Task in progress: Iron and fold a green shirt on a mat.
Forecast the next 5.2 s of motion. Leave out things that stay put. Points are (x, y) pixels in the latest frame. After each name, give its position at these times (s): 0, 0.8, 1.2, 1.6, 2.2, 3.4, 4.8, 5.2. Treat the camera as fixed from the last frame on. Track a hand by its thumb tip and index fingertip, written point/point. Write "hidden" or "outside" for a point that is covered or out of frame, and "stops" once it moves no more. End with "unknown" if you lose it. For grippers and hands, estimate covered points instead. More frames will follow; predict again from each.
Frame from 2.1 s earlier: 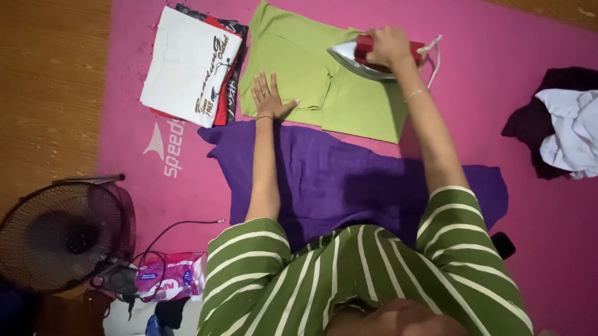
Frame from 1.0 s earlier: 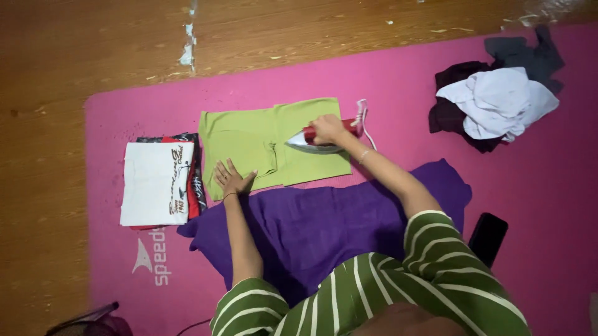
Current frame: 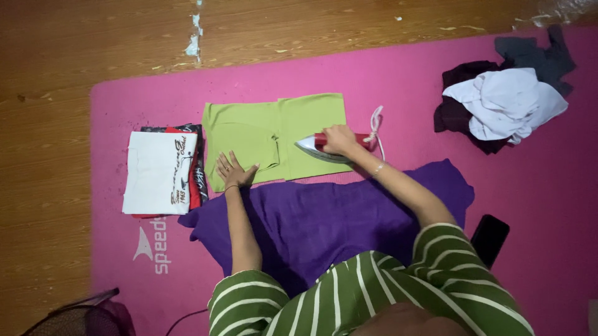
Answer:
red clothes iron: (333, 146) (312, 134) (344, 159) (311, 155) (320, 167) (306, 117) (350, 138) (350, 115)
right hand: (326, 147)/(326, 137) (306, 133)/(307, 124) (337, 157)/(338, 146) (299, 149)/(306, 137) (302, 162)/(309, 148) (288, 101)/(301, 89) (342, 115)/(361, 110) (344, 86)/(365, 84)

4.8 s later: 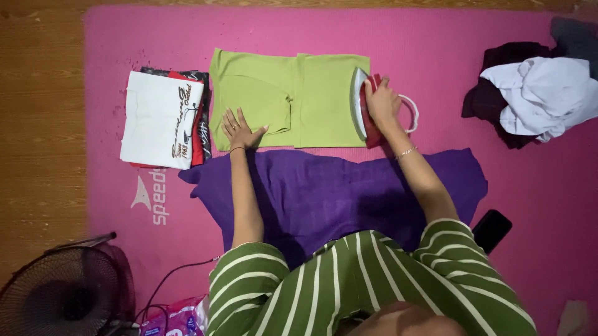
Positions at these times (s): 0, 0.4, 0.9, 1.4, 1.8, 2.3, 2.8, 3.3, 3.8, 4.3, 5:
red clothes iron: (370, 107) (373, 81) (369, 123) (364, 86) (356, 131) (359, 83) (365, 126) (366, 92) (351, 132) (338, 92) (326, 128)
right hand: (366, 80)/(386, 77) (373, 46)/(396, 47) (366, 98)/(387, 97) (363, 53)/(383, 53) (349, 106)/(368, 102) (355, 54)/(372, 47) (362, 102)/(380, 100) (363, 63)/(382, 62) (343, 111)/(362, 107) (329, 62)/(347, 60) (315, 106)/(333, 103)

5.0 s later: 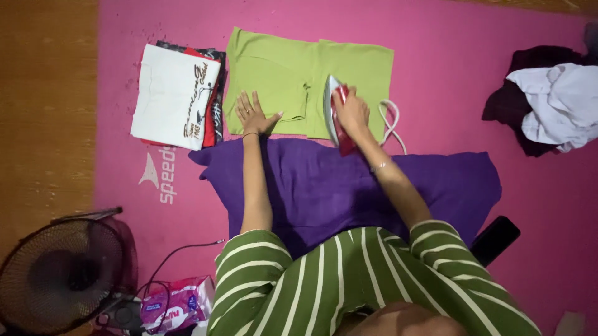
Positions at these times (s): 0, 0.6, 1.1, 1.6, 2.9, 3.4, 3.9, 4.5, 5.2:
red clothes iron: (342, 115) (332, 99) (329, 90) (324, 110) (354, 92) (366, 109) (387, 98) (383, 129) (388, 90)
right hand: (334, 92)/(351, 90) (330, 71)/(347, 73) (327, 58)/(343, 59) (319, 88)/(332, 89) (351, 63)/(366, 63) (364, 80)/(380, 79) (391, 68)/(406, 72) (386, 105)/(403, 105) (390, 56)/(407, 56)

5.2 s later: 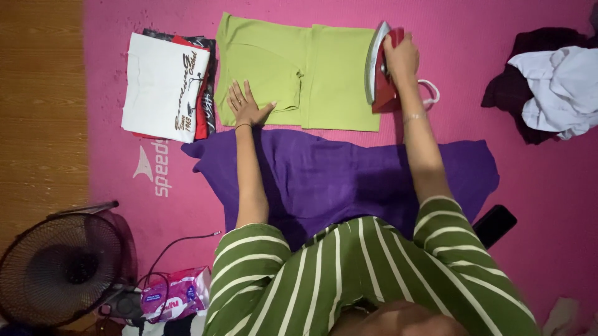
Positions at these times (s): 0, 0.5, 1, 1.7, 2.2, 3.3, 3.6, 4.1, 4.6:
red clothes iron: (385, 68) (381, 114) (466, 47) (448, 61) (449, 32) stops
lime green shirt: (300, 75) (300, 75) (300, 75) (300, 75) (292, 72) (338, 35) (335, 38) (338, 36) (332, 40)
left hand: (276, 103)/(243, 78) (274, 102)/(241, 77) (271, 103)/(240, 79) (362, 124)/(362, 117) (356, 116)/(355, 112) (305, 91)/(301, 88) (306, 88)/(298, 88) (304, 92)/(300, 91) (301, 94)/(297, 93)
right hand: (388, 34)/(406, 34) (380, 101)/(386, 96) (466, 41)/(487, 37) (432, 71)/(459, 76) (359, 75)/(379, 66) (331, 22)/(328, 13) (318, 9)/outside outside (355, 7)/outside

